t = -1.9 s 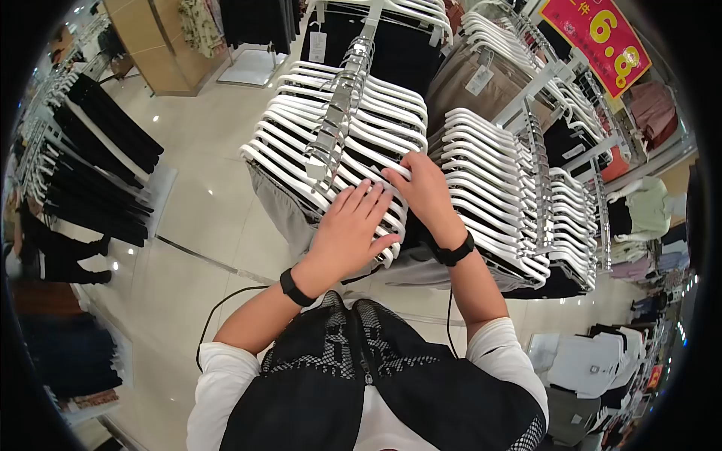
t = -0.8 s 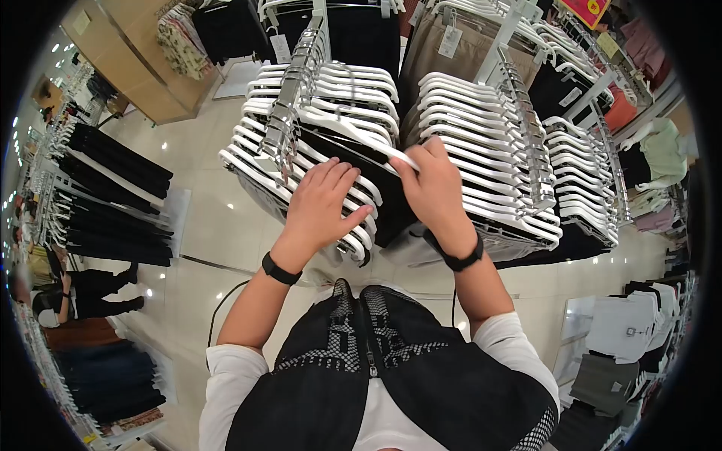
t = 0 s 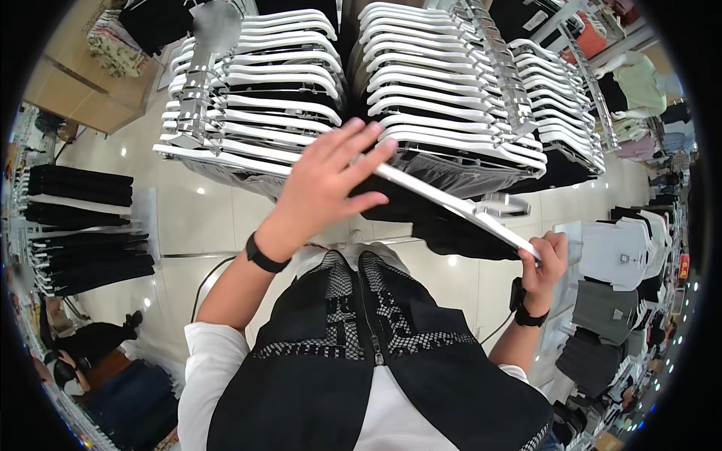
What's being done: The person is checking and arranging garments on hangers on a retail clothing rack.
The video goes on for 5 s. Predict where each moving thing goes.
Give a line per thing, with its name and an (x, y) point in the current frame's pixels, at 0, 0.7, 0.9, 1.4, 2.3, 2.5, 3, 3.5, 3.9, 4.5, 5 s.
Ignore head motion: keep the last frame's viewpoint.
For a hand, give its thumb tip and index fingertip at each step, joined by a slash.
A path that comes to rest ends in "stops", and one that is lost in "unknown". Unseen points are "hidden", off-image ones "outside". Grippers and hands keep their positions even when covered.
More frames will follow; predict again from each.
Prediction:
black pants on white clip hanger: (434, 216) (327, 282) (298, 283) (311, 249) (396, 240) (395, 250) (405, 284) (393, 272) (397, 267) (378, 261) (360, 259)
left hand: (378, 191)/(392, 148) (247, 252)/(232, 237) (195, 290)/(173, 226) (308, 300)/(309, 293) (349, 288)/(358, 282) (353, 285)/(362, 280) (362, 278)/(372, 268) (346, 277)/(355, 269) (351, 271)/(360, 262) (330, 261)/(344, 253) (307, 247)/(326, 239)
right hand: (517, 247)/(531, 244) (436, 305)/(448, 281) (428, 330)/(437, 305) (439, 282)/(432, 271) (514, 228)/(500, 226) (514, 228)/(497, 226) (500, 253)/(490, 252) (486, 244)/(477, 243) (491, 239)/(483, 239) (473, 229)/(464, 231) (465, 242)/(455, 243)

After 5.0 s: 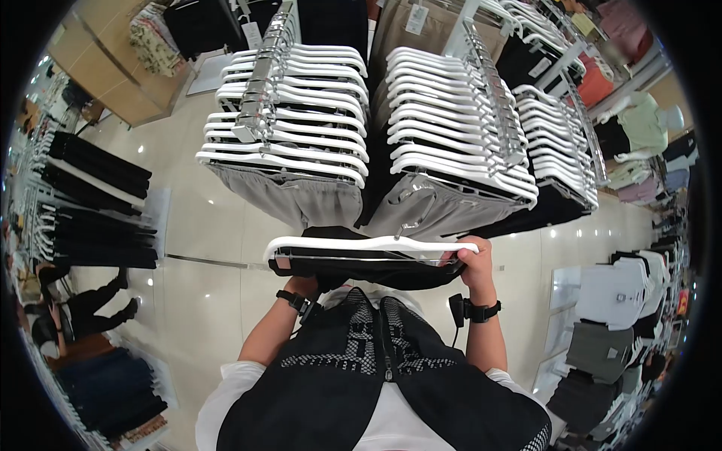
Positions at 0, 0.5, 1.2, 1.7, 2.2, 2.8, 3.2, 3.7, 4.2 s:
black pants on white clip hanger: (367, 265) (370, 274) (405, 269) (410, 274) (410, 262) (425, 255) (363, 287) (384, 266) (386, 286)
left hand: (319, 253)/(337, 250) (321, 248)/(343, 250) (355, 298)/(363, 295) (344, 307)/(365, 289) (364, 285)/(368, 273) (377, 316)/(377, 301) (360, 307)/(357, 289) (347, 317)/(358, 305) (348, 319)/(351, 299)
right hand: (459, 251)/(451, 253) (457, 273)/(449, 274) (520, 252)/(509, 248) (523, 256)/(512, 247) (549, 273)/(533, 261) (568, 276)/(553, 268) (545, 302)/(522, 296) (549, 250)/(528, 248) (528, 272)/(506, 270)

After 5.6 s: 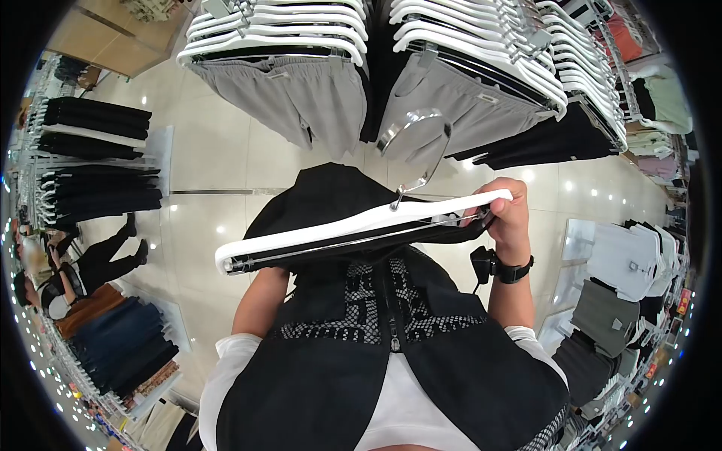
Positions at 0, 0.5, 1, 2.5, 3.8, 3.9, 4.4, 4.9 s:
black pants on white clip hanger: (355, 214) (313, 166) (295, 150) (276, 173) (287, 164) (288, 159) (404, 127) (438, 132)
left hand: (310, 210)/(325, 208) (289, 171)/(303, 172) (280, 163)/(293, 164) (290, 160)/(301, 154) (268, 129)/(282, 117) (268, 133)/(281, 122) (297, 156)/(306, 139) (329, 19)/outside
right hand: (498, 202)/(478, 201) (449, 160)/(433, 167) (423, 150)/(411, 157) (406, 190)/(400, 188) (481, 184)/(461, 178) (481, 193)/(464, 184) (603, 219)/(586, 204) (575, 203)/(567, 196)

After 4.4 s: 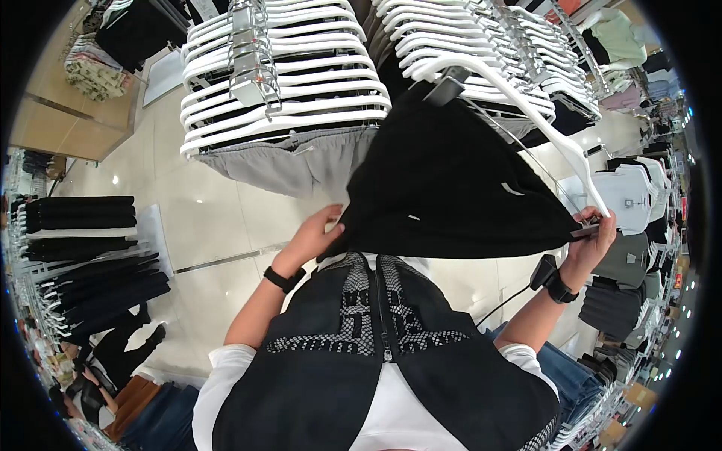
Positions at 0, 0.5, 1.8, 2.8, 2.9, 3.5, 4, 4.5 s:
black pants on white clip hanger: (451, 186) (474, 180) (315, 57) hidden hidden hidden hidden hidden
black pants on white clip hanger: hidden hidden hidden (327, 62) (326, 62) (345, 66) (453, 115) (494, 148)
left hand: (340, 227)/(341, 208) (362, 90)/(345, 61) (366, 111)/(351, 84) (380, 117)/(359, 89) (379, 117)/(359, 90) (370, 118)/(356, 90) (368, 115)/(355, 88) (364, 99)/(351, 76)
right hand: (611, 219)/(596, 208) (590, 213)/(582, 207) (349, 40)/(349, 43) (353, 84)/(348, 71) (352, 84)/(346, 72) (377, 60)/(387, 59) (514, 109)/(519, 113) (576, 150)/(576, 152)

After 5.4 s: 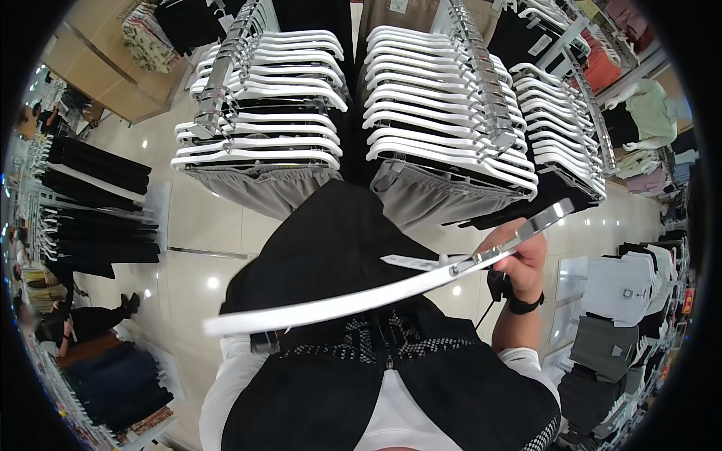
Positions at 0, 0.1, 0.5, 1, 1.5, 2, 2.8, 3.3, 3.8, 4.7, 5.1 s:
black pants on white clip hanger: (350, 259) (349, 257) (381, 203) (380, 181) (373, 192) (377, 202) (391, 206) (390, 208) (392, 210) (383, 238) (360, 239)
left hand: (359, 237)/(361, 225) (353, 238)/(355, 229) (359, 223)/(361, 214) (362, 247)/(369, 229) (358, 222)/(360, 212) (360, 240)/(362, 230) (357, 228)/(363, 222) (359, 229)/(366, 226) (357, 231)/(364, 227) (341, 229)/(349, 224) (344, 232)/(348, 222)
right hand: (495, 265)/(487, 256) (497, 263)/(488, 254) (524, 209)/(513, 211) (534, 170)/(521, 175) (521, 182)/(510, 185) (532, 195)/(522, 197) (539, 212)/(527, 214) (540, 212)/(527, 213) (537, 213)/(525, 214) (531, 239)/(520, 236) (522, 249)/(514, 245)

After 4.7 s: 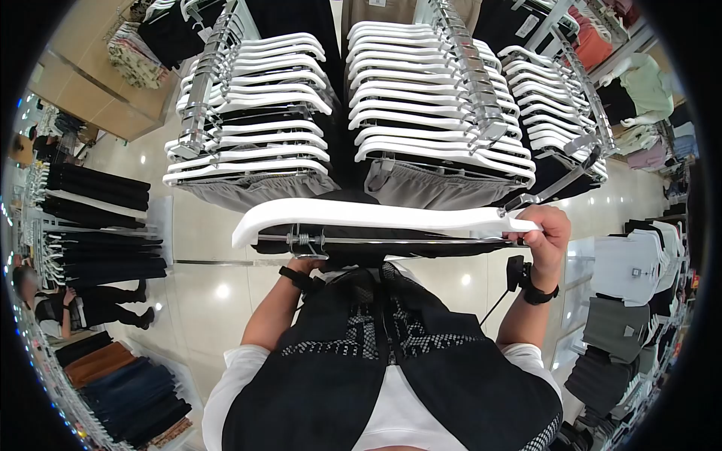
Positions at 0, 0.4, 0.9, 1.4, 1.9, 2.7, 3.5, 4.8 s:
black pants on white clip hanger: (378, 240) (354, 243) (366, 270) (396, 162) (381, 165) (373, 164) (320, 261) (360, 181)
left hand: (338, 232)/(346, 226) (340, 235)/(345, 224) (350, 262)/(350, 240) (347, 273)/(356, 251) (348, 271)/(354, 253) (348, 265)/(353, 247) (339, 252)/(341, 241) (337, 265)/(342, 249)
right hand: (528, 236)/(517, 231) (518, 247)/(510, 242) (510, 238)/(506, 234) (557, 162)/(546, 164) (536, 157)/(525, 162) (526, 158)/(517, 163) (489, 244)/(490, 232) (524, 158)/(511, 162)

